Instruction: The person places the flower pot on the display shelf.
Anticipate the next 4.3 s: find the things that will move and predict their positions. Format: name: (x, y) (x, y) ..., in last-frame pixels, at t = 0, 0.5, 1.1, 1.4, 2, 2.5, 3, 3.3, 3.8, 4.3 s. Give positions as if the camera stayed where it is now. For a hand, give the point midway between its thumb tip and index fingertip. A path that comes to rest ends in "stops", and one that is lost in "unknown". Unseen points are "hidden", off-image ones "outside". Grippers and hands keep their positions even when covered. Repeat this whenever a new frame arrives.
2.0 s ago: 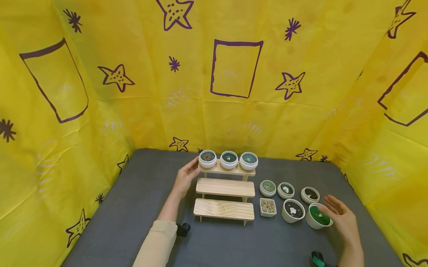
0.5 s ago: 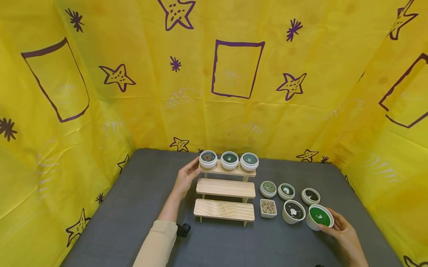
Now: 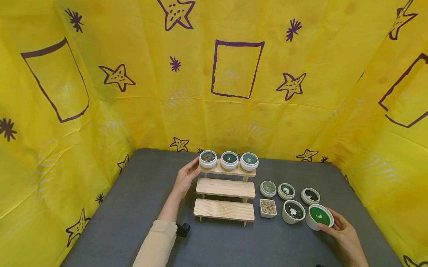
round white pot with bright green filling: (319, 218) (324, 215) (329, 205) (324, 200) (300, 191) (282, 187) (262, 185) (249, 188) (232, 186) (216, 184)
right hand: (322, 218) (328, 216) (333, 205) (328, 199) (304, 189) (285, 186) (264, 184) (250, 186) (231, 185) (214, 182)

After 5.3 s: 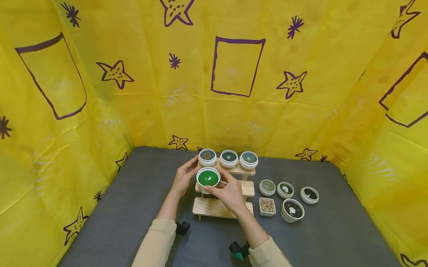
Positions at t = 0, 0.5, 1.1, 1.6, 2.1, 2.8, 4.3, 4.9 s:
right hand: (207, 178) (206, 178) (207, 178) (215, 182) (237, 180) (264, 179) (302, 193) (299, 203)

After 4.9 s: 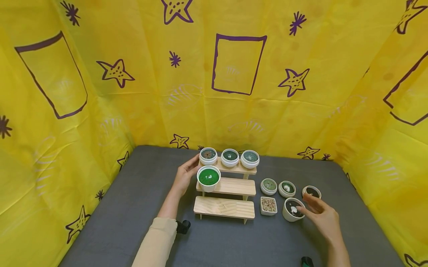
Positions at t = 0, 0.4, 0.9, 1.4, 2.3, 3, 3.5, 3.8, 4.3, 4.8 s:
tall round white pot with black and white filling: (294, 210) (294, 210) (294, 210) (294, 210) (297, 206) (297, 198) (288, 194) (282, 191) (269, 189) (255, 188)
right hand: (301, 202) (298, 207) (296, 210) (296, 210) (300, 206) (301, 199) (292, 195) (285, 192) (272, 190) (258, 189)

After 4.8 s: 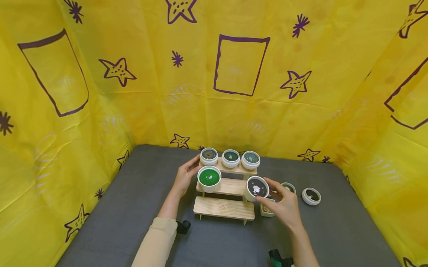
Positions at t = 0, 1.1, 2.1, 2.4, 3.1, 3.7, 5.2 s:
tall round white pot with black and white filling: (256, 189) (236, 184) (232, 181) stops
right hand: (259, 190) (236, 184) (232, 181) (232, 180) (235, 181) (247, 182) (274, 192)

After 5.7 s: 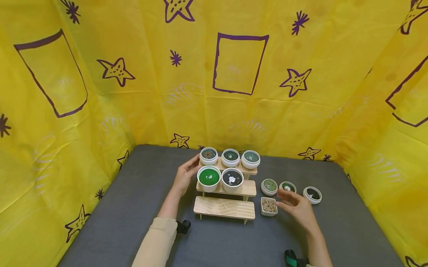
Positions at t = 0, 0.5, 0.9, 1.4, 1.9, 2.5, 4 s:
square white pot with pebbles: (269, 206) (269, 206) (269, 207) (269, 207) (269, 207) (269, 205) (265, 191)
right hand: (276, 199) (274, 206) (273, 207) (272, 208) (272, 209) (273, 207) (270, 192)

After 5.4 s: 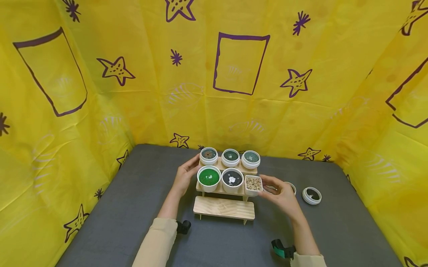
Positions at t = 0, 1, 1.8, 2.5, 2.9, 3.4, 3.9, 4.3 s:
right hand: (257, 186) (256, 185) (260, 188) (277, 189) (290, 188) (307, 187) (317, 190) (319, 193)

